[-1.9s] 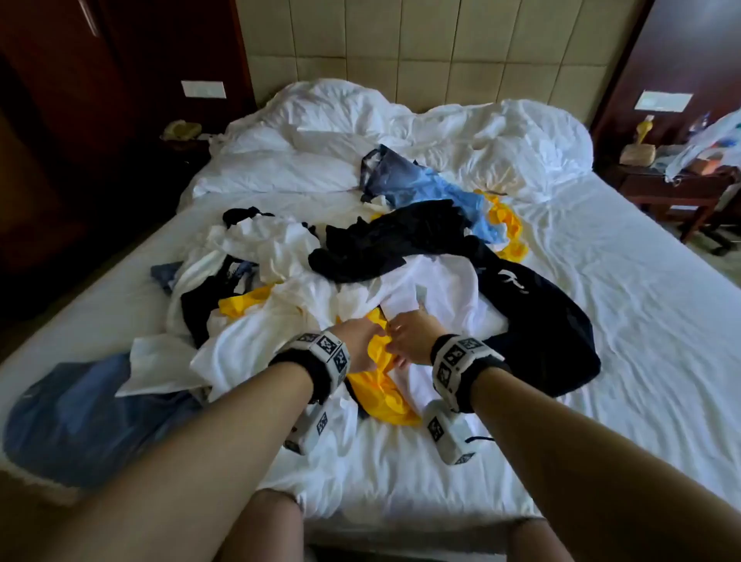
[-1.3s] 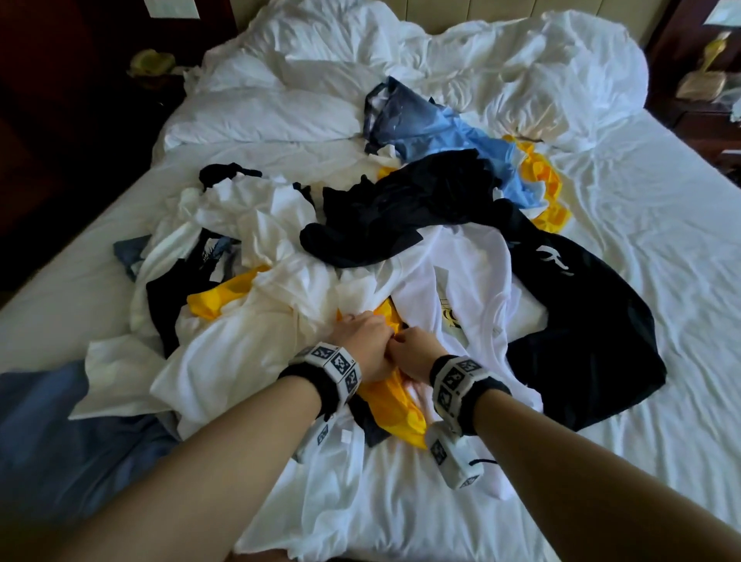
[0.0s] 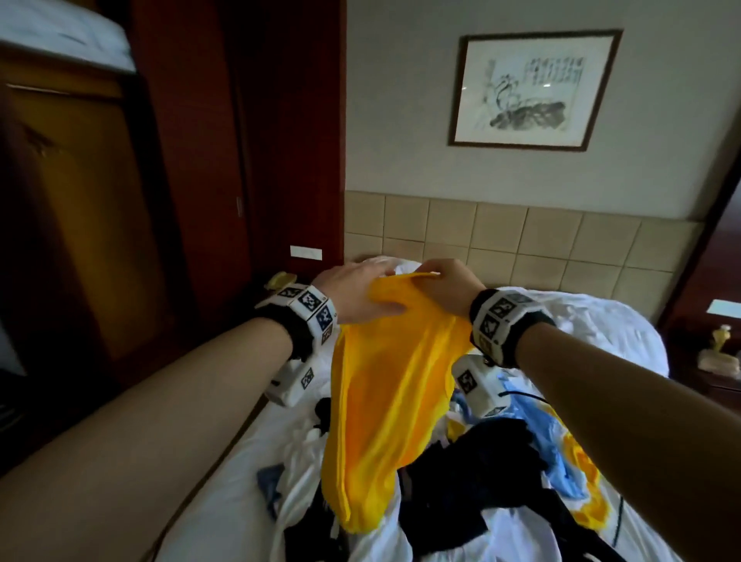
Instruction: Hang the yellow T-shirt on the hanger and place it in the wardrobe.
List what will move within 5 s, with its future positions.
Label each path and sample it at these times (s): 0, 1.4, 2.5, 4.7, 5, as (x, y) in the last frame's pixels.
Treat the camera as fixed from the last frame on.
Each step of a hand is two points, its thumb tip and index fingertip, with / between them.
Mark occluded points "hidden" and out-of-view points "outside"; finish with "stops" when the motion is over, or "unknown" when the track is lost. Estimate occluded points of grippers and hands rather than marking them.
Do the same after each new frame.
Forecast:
yellow T-shirt: (388, 388) (278, 436) outside outside outside
left hand: (403, 303)/(398, 284) (197, 304)/(183, 323) unknown
right hand: (417, 276)/(412, 281) (214, 324)/(240, 320) outside outside outside

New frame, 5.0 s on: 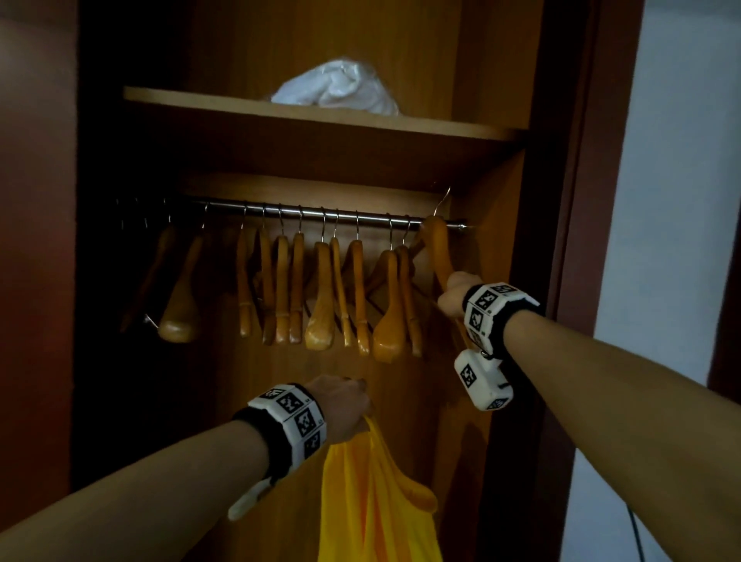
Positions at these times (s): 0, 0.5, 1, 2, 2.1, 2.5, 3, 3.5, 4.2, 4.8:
yellow T-shirt: (370, 504) outside outside outside outside outside outside outside outside hidden
wooden hanger with metal hook: (438, 249) (455, 477) outside outside outside outside outside hidden hidden hidden
left hand: (367, 425)/(365, 412) outside/(302, 538) outside outside outside outside outside outside outside outside
right hand: (446, 300)/(452, 297) (420, 522)/(456, 503) outside outside outside outside outside outside outside outside

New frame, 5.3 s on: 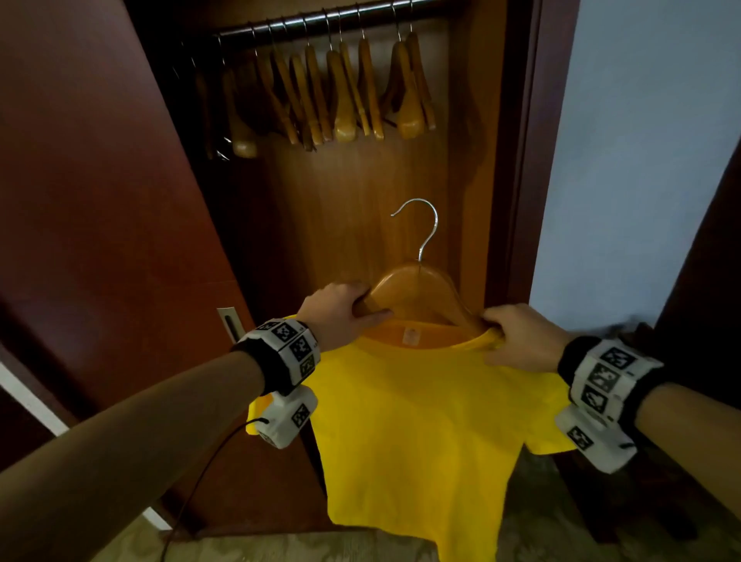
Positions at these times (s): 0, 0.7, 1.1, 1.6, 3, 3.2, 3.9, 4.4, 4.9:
yellow T-shirt: (417, 429) (430, 413) (478, 399) (534, 294) (458, 161) (453, 171) (437, 180) stops
wooden hanger with metal hook: (417, 287) (417, 271) (444, 218) (487, 130) (434, 48) (432, 50) (437, 56) stops
wooden hanger with metal hook: (417, 65) (417, 65) (417, 65) (417, 65) (417, 65) (417, 65) (417, 65) (420, 60) (437, 10)
left hand: (389, 310)/(372, 305) (391, 294)/(377, 292) (428, 224)/(402, 228) (480, 185)/(477, 176) (420, 78)/(422, 78) (419, 82)/(421, 86) (410, 121)/(421, 90) (402, 105)/(406, 91) (405, 93)/(396, 48)
right hand: (481, 357)/(483, 343) (493, 346)/(512, 343) (478, 303)/(518, 310) (487, 172)/(518, 171) (431, 73)/(440, 68) (432, 77)/(440, 76) (420, 97)/(423, 104) (417, 93)/(420, 98) (428, 61)/(441, 58)

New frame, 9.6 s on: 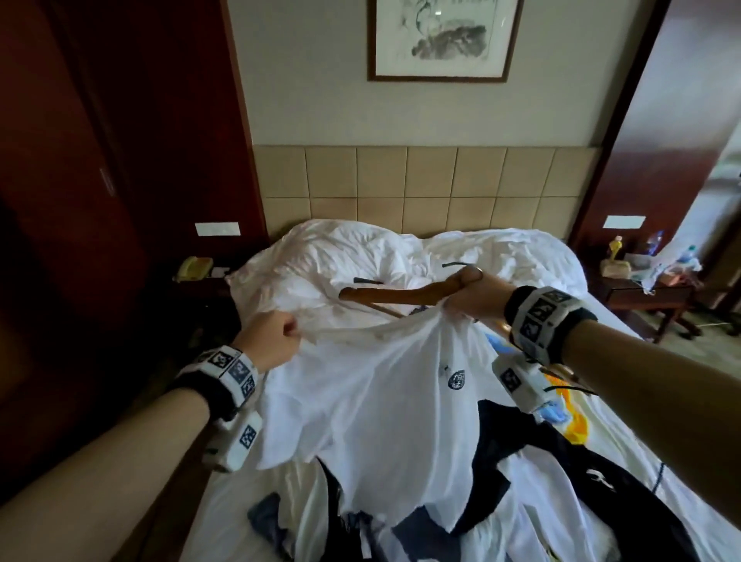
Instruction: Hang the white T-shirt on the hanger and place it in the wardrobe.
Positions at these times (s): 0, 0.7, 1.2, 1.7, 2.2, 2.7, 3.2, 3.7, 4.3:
wooden hanger with metal hook: (440, 292) (441, 292) (469, 301) (504, 234) (469, 224) (457, 261) (446, 255) (434, 314) (442, 337)
white T-shirt with chest logo: (382, 406) (377, 412) (388, 404) (355, 397) (369, 386) (362, 405) (362, 386) (353, 398) (391, 424)
left hand: (291, 336)/(288, 344) (336, 332)/(343, 336) (317, 324)/(353, 303) (352, 318)/(379, 277) (352, 295)/(374, 253) (326, 297)/(349, 269) (342, 288)/(365, 259) (301, 271)/(319, 240) (281, 274)/(315, 268)
right hand: (453, 306)/(447, 304) (451, 308)/(448, 312) (473, 331)/(473, 328) (501, 229)/(489, 236) (444, 241)/(449, 237) (441, 282)/(448, 283) (431, 276)/(432, 276) (421, 333)/(425, 333) (441, 356)/(420, 352)

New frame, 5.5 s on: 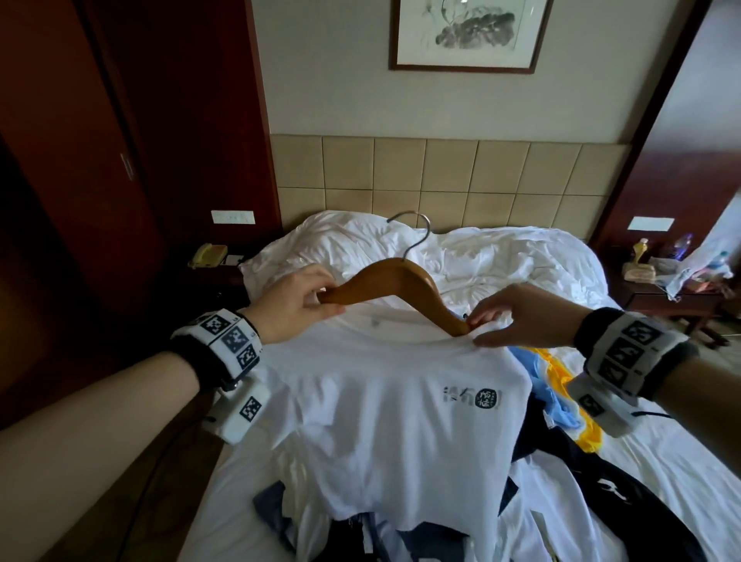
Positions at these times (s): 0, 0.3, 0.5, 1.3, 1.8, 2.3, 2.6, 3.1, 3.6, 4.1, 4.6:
wooden hanger with metal hook: (396, 280) (390, 268) (379, 264) (382, 240) (415, 253) (393, 249) (271, 275) outside hidden hidden hidden
white T-shirt with chest logo: (405, 423) (394, 412) (394, 412) (400, 417) (402, 413) (402, 412) (354, 447) outside hidden hidden hidden
left hand: (345, 308)/(342, 296) (337, 296)/(337, 276) (328, 296)/(330, 279) (342, 272)/(335, 270) (344, 292)/(347, 277) (341, 279)/(336, 266) (241, 306)/(236, 282) outside unknown
right hand: (473, 343)/(464, 330) (491, 344)/(482, 331) (485, 310)/(486, 298) (428, 306)/(451, 303) (440, 304)/(445, 306) (421, 301)/(439, 299) (305, 332)/(325, 332) outside unknown

